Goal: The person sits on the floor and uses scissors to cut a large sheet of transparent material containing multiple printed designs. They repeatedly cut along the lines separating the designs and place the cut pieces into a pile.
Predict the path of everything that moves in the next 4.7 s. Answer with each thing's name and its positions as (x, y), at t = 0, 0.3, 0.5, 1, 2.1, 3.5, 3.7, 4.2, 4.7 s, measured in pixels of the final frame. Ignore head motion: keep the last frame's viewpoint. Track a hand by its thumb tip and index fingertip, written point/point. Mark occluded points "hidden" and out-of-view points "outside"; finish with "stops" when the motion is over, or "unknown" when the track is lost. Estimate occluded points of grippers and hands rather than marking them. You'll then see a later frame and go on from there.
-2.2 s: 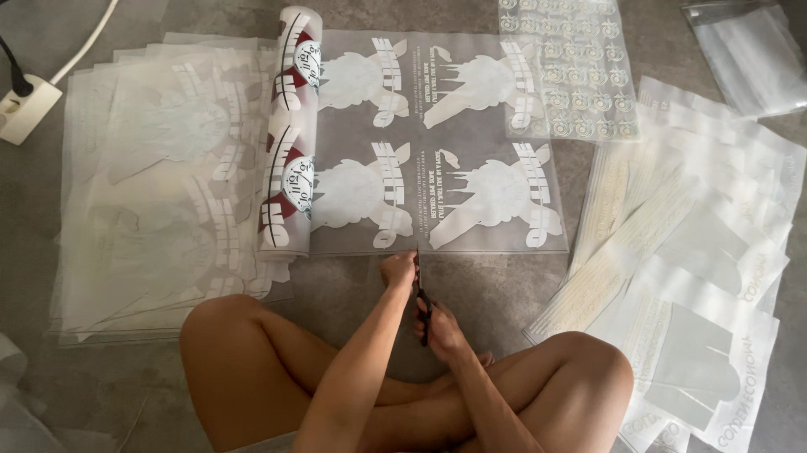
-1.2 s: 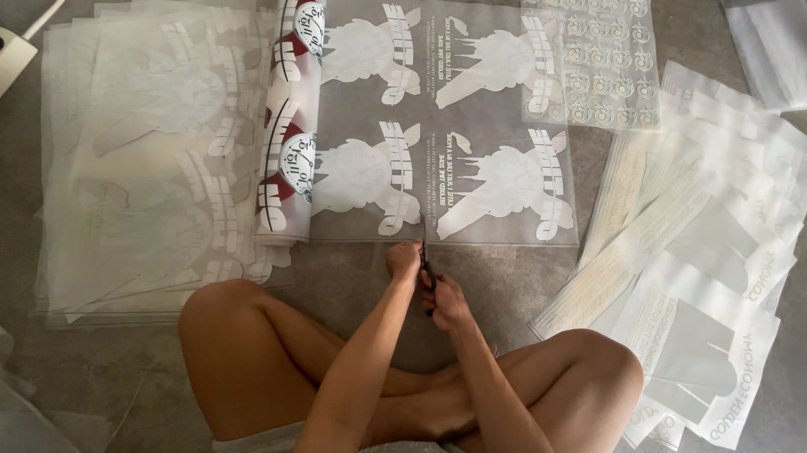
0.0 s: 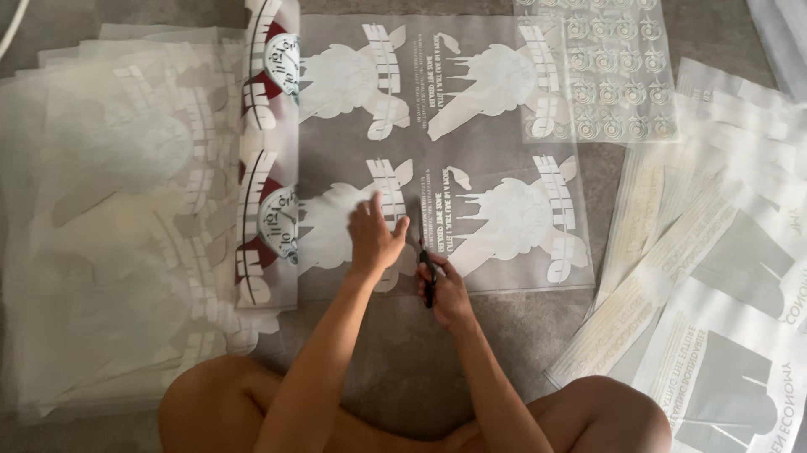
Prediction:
black-handled scissors: (425, 260) (424, 255) (424, 245) (424, 202) (415, 92) (573, 255) (555, 263) (514, 279) (350, 302)
cut transparent sheet with two white prints: hidden hidden hidden hidden hidden (509, 155) (506, 162) (516, 160) (195, 185)
left hand: (405, 216)/(380, 200) (409, 223)/(365, 194) (408, 221)/(364, 192) (408, 223)/(364, 192) (406, 215)/(360, 183) (446, 261)/(422, 236) (489, 291)/(444, 266) (440, 265)/(423, 219) (86, 324)/outside
right hand: (422, 263)/(428, 257) (417, 260)/(424, 253) (417, 249)/(423, 243) (420, 207)/(425, 200) (417, 103)/(411, 92) (551, 273)/(578, 269) (540, 275)/(567, 276) (496, 291)/(523, 283) (341, 330)/(363, 301)

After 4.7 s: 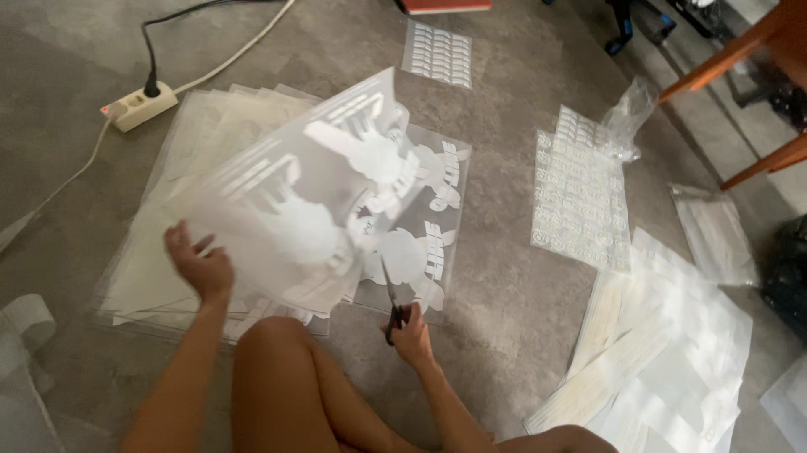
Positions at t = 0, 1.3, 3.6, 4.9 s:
black-handled scissors: (395, 307) (519, 348) (473, 391) (453, 390)
roll of printed transparent film: (368, 220) (417, 231) (376, 218) (375, 204)
cut transparent sheet with two white prints: (309, 195) (218, 205) stops
left hand: (222, 252)/(183, 223) (412, 319)/(373, 289) (479, 351)/(477, 338) (435, 312)/(432, 314)
right hand: (382, 326)/(403, 311) (502, 357)/(524, 342) (462, 391)/(461, 386) (451, 390)/(449, 402)

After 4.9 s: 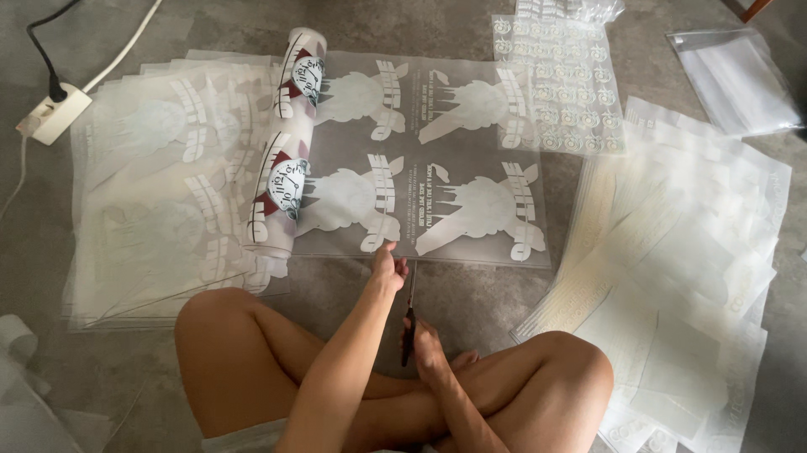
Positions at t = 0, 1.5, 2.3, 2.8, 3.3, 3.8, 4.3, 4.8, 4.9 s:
black-handled scissors: (410, 318) (400, 300) (400, 274) (404, 235) (406, 210) (407, 212) (410, 187) (407, 157) (407, 152)
left hand: (394, 246)/(394, 249) (400, 264)/(401, 275) (399, 265)/(399, 272) (395, 269)/(398, 276) (397, 267)/(394, 275) (380, 208)/(356, 186) stops
right hand: (407, 318)/(407, 331) (398, 303)/(401, 306) (400, 275)/(402, 282) (401, 238)/(402, 242) (402, 215)/(404, 217) (403, 219)/(403, 214) (406, 194)/(406, 190) (404, 164)/(405, 163) (404, 158)/(405, 158)

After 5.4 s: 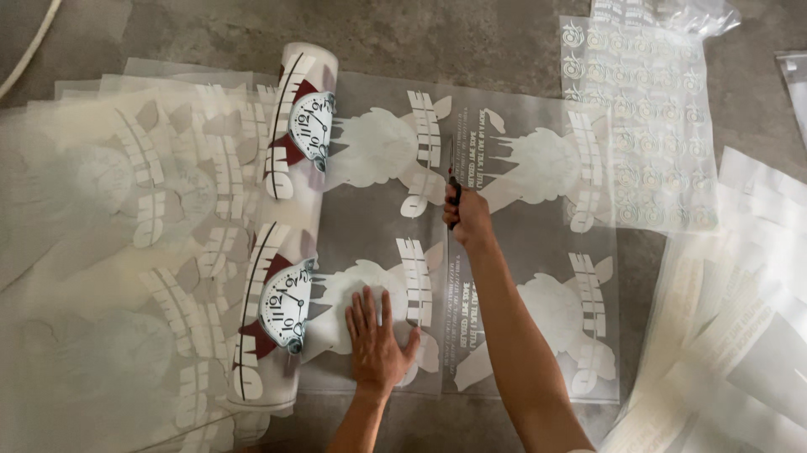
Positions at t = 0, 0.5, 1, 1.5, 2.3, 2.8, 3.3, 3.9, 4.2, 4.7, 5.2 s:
black-handled scissors: (453, 181) (459, 121) (496, 237) (558, 375) (547, 378) (424, 385) (406, 399) (485, 388) (555, 402) (527, 392) (560, 382)
roll of printed transparent film: (285, 226) (285, 226) (285, 226) (285, 226) (285, 226) (285, 226) (285, 226) (285, 226) (362, 268) (331, 247) (337, 252)
cut transparent sheet with two white prints: hidden (536, 241) (536, 241) (533, 247) (560, 239) (286, 253) (124, 297) (127, 270) stops
left hand: (418, 326)/(385, 289) (418, 324)/(384, 285) (422, 331)/(388, 292) (486, 395)/(464, 358) (529, 379)/(494, 340) (110, 393)/(66, 380) outside (302, 417)/(280, 374) (416, 418)/(360, 373) (346, 418)/(299, 388) (342, 434)/(318, 389)
right hand: (457, 190)/(455, 183) (460, 132)/(456, 127) (500, 260)/(490, 247) (546, 384)/(558, 380) (535, 384)/(546, 380) (416, 411)/(427, 390) (400, 413)/(414, 375) (481, 414)/(497, 382) (536, 411)/(555, 404) (529, 420)/(535, 405) (546, 400)/(561, 391)

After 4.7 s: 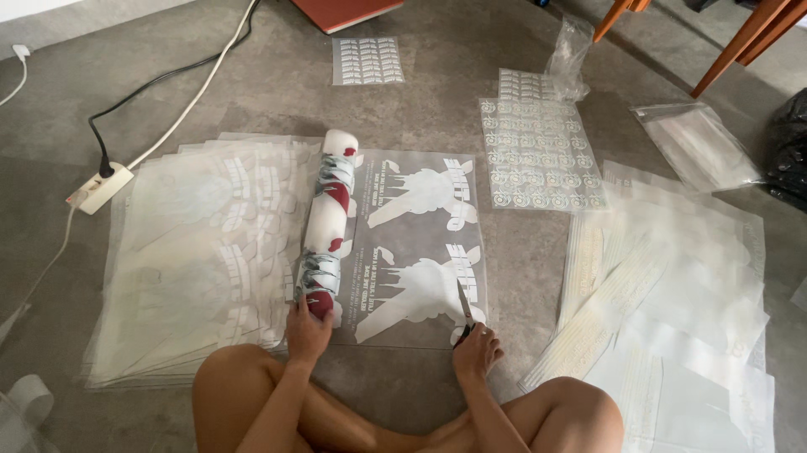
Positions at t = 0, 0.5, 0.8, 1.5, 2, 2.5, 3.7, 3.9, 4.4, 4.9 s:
black-handled scissors: (468, 320) (485, 299) (520, 276) (514, 287) (495, 301) (462, 353) (449, 373) (446, 372) (434, 372) (429, 366)
roll of printed transparent film: (328, 226) (331, 225) (348, 220) (370, 217) (324, 215) (298, 221) (311, 219) stops
left hand: (330, 312)/(301, 294) (328, 330)/(313, 294) (358, 322)/(340, 289) (369, 300)/(333, 284) (329, 313)/(311, 286) (396, 324)/(395, 326) (412, 302)/(416, 305) (411, 298)/(413, 302) (415, 314)/(414, 316) (418, 321)/(416, 323)
right hand: (471, 340)/(476, 331) (477, 315)/(487, 307) (514, 295)/(526, 280) (508, 297)/(522, 288) (477, 305)/(490, 304) (451, 355)/(454, 367) (447, 375)/(441, 385) (445, 374)/(439, 384) (430, 376)/(429, 387) (426, 370)/(427, 378)

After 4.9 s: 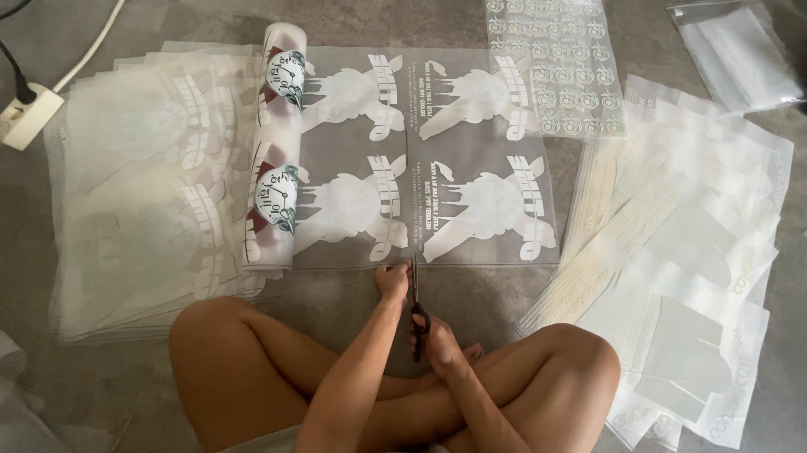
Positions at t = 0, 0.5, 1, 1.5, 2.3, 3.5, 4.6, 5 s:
black-handled scissors: (417, 312) (418, 319) (416, 316) (417, 313) (415, 297) (412, 262) (410, 239) (410, 213)
left hand: (407, 262)/(404, 264) (404, 264)/(405, 267) (407, 266)/(408, 268) (412, 266)/(407, 267) (410, 269)/(405, 275) (393, 243)/(391, 250) (408, 273)/(385, 238) (412, 268)/(386, 238)
right hand: (414, 316)/(415, 325) (416, 325)/(417, 334) (419, 331)/(413, 314) (413, 318)/(413, 315) (412, 297)/(413, 307) (407, 268)/(409, 269) (408, 243)/(411, 239) (408, 218)/(411, 214)

